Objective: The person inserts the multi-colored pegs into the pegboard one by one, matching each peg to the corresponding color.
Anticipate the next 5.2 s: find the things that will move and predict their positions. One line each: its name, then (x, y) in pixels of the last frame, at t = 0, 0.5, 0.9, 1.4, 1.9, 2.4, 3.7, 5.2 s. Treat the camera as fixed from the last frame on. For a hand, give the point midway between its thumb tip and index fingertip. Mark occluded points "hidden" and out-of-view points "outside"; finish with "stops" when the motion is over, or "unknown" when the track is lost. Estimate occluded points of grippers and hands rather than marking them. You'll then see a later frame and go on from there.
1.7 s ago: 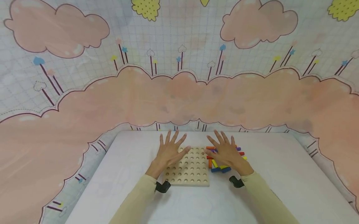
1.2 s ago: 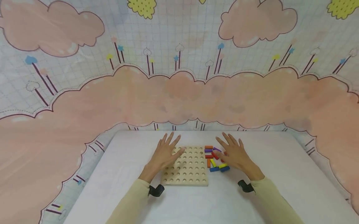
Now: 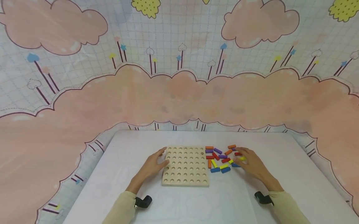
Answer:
yellow cylindrical peg: (242, 158) (242, 158) (242, 159) (242, 159) (242, 157) (238, 152) (206, 142) (188, 144)
left hand: (164, 154) (163, 158) (163, 161) stops
right hand: (231, 154) (235, 157) (236, 158) (237, 160) (238, 158) (233, 152) (202, 142) (184, 144)

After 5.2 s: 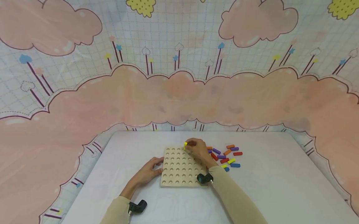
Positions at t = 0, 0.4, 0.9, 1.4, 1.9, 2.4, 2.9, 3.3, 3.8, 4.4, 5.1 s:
right hand: (182, 145) (181, 146) (181, 146) (182, 145) (184, 141) (192, 139) (209, 142) (218, 147) (227, 152) (231, 156) (230, 159)

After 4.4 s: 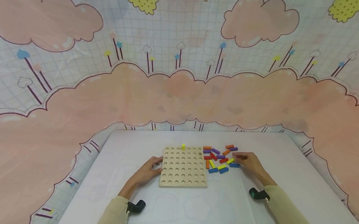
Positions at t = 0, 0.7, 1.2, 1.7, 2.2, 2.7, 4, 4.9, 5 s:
yellow cylindrical peg: (230, 161) (230, 161) (231, 159) (234, 158) (232, 151) (222, 145) (199, 145) (191, 144) (190, 145)
right hand: (230, 158) (229, 160) (230, 159) (232, 156) (229, 148) (219, 144) (196, 144) (188, 144) (187, 144)

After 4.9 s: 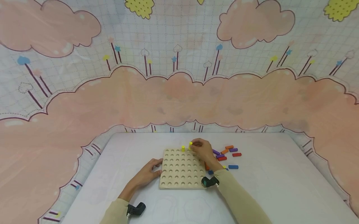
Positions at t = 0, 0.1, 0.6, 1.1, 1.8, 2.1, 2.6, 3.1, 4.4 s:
right hand: (187, 145) (187, 145) (186, 147) (186, 147) (188, 145) (194, 143) (203, 143) (213, 147) (221, 166)

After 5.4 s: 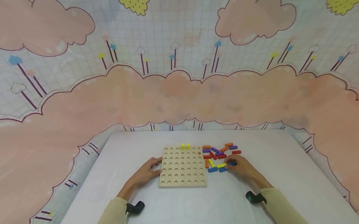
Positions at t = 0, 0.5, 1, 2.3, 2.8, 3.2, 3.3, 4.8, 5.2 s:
yellow cylindrical peg: (222, 166) (223, 164) (224, 160) (209, 146) (200, 145) (196, 145) (195, 145) stops
right hand: (221, 165) (222, 163) (223, 158) (206, 144) (197, 143) (193, 143) (192, 144) (190, 146) (192, 142)

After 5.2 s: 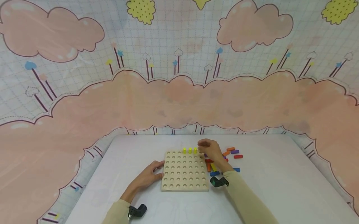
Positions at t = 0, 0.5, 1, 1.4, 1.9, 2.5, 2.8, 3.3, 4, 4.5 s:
yellow cylindrical peg: (214, 167) (214, 167) (214, 167) (214, 167) (214, 167) (214, 167) (213, 167) (215, 165) (217, 164) (220, 156)
right hand: (194, 145) (203, 146) (209, 153) (212, 160) (211, 164) (210, 166) (210, 166) (211, 166) (214, 162) (216, 154)

